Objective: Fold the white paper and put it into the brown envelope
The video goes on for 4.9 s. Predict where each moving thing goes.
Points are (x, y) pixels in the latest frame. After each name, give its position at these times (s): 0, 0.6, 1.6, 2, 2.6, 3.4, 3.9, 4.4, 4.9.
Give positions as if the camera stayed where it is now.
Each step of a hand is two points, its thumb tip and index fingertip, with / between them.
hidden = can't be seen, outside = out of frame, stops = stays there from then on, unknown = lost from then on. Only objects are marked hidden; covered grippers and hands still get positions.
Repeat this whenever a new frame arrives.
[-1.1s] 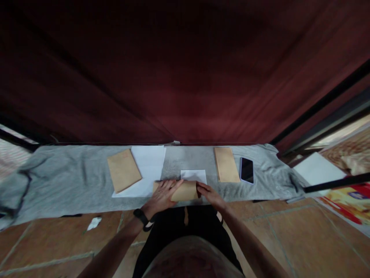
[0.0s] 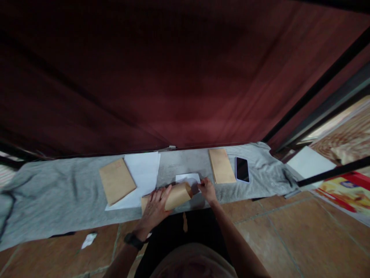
brown envelope: (166, 198) (166, 198) (174, 199) (175, 197) (177, 194) (182, 181) (183, 177) (180, 181) (177, 180)
folded white paper: (188, 181) (204, 186) hidden hidden hidden hidden hidden hidden hidden
left hand: (170, 207)/(170, 187) (172, 208)/(171, 187) (178, 210)/(180, 187) (181, 207)/(182, 185) (180, 203)/(183, 183) (182, 199)/(183, 180) (185, 188)/(184, 187) (179, 194)/(175, 185) (180, 177)/(181, 169)
right hand: (199, 184)/(200, 185) (216, 187)/(214, 186) (197, 196)/(195, 200) (196, 194)/(194, 198) unknown

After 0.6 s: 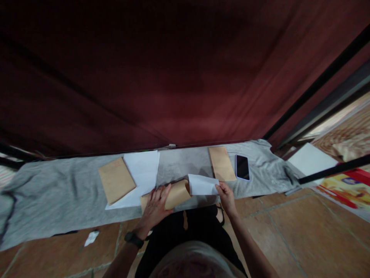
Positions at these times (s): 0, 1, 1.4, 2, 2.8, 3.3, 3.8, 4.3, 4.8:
brown envelope: (166, 197) (173, 198) (175, 196) (177, 193) (182, 180) (183, 176) (179, 179) (176, 178) (176, 180)
left hand: (172, 207)/(170, 186) (178, 208)/(179, 186) (180, 206)/(181, 184) (179, 202)/(183, 182) (182, 198)/(183, 179) (184, 187)/(183, 186) (179, 193)/(174, 184) (179, 176)/(180, 167) (187, 169)/(187, 160)
right hand: (216, 186)/(214, 184) (197, 195)/(195, 198) (195, 193)/(194, 196) unknown

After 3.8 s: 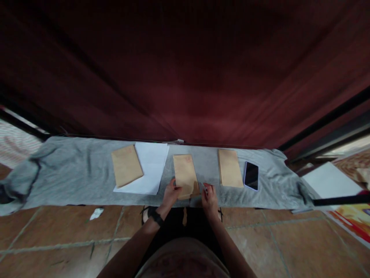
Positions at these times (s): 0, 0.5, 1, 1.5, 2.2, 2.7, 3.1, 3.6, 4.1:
left hand: (183, 188)/(180, 179) (186, 172)/(188, 164) (194, 167)/(195, 158) (193, 179)/(196, 169) (189, 203)/(193, 189) (187, 205)/(194, 195) stops
right hand: (203, 191)/(203, 185) (196, 192)/(192, 187) (195, 193)/(191, 187) (195, 193)/(191, 188) (198, 192)/(193, 188) (186, 181)/(180, 174) (182, 167)/(182, 160) (186, 183)/(179, 174) (176, 166)/(172, 158)

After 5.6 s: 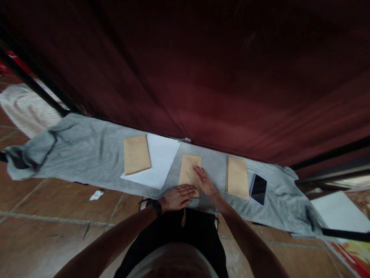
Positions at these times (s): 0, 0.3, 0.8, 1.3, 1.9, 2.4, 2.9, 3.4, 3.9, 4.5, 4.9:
left hand: (190, 203)/(197, 194) (189, 200)/(196, 194) (192, 187)/(196, 185) (200, 169)/(203, 161) (199, 180)/(203, 172) (196, 198)/(201, 190) unknown
right hand: (197, 176)/(191, 169) (194, 184)/(191, 174) (197, 205)/(193, 192) (196, 204)/(193, 191) (197, 205)/(193, 194) (204, 196)/(199, 194) (200, 200)/(196, 196) stops

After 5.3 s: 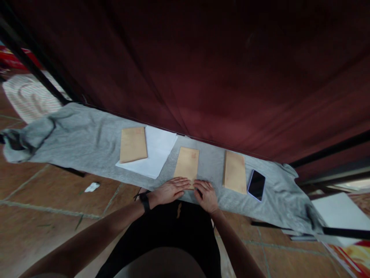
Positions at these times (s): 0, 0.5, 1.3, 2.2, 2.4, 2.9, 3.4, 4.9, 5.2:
left hand: (185, 194)/(192, 188) (181, 188)/(185, 187) (180, 182)/(181, 185) (180, 184)/(182, 183) (189, 192)/(193, 183) (198, 204)/(195, 184) (186, 199)/(182, 181) (185, 192)/(184, 179) (189, 165)/(190, 156)
right hand: (195, 191)/(192, 187) (194, 189)/(192, 188) (195, 188)/(193, 187) (192, 199)/(192, 188) (193, 200)/(192, 188) (193, 201)/(192, 188) (193, 200)/(192, 188) (188, 189)/(193, 177) (188, 188)/(193, 176)

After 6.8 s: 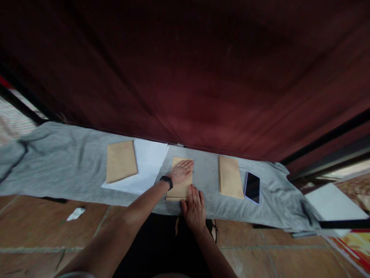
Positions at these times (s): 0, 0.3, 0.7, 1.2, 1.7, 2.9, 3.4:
left hand: (191, 172)/(194, 166) (189, 184)/(193, 177) (186, 199)/(192, 191) (182, 203)/(187, 202) (179, 202)/(186, 202) (181, 217)/(186, 202) (176, 217)/(180, 202)
right hand: (184, 201)/(189, 187) (184, 202)/(191, 188) (184, 202)/(191, 188) (185, 202)/(190, 188) (191, 203)/(190, 189) (188, 215)/(188, 201) (187, 215)/(187, 201)

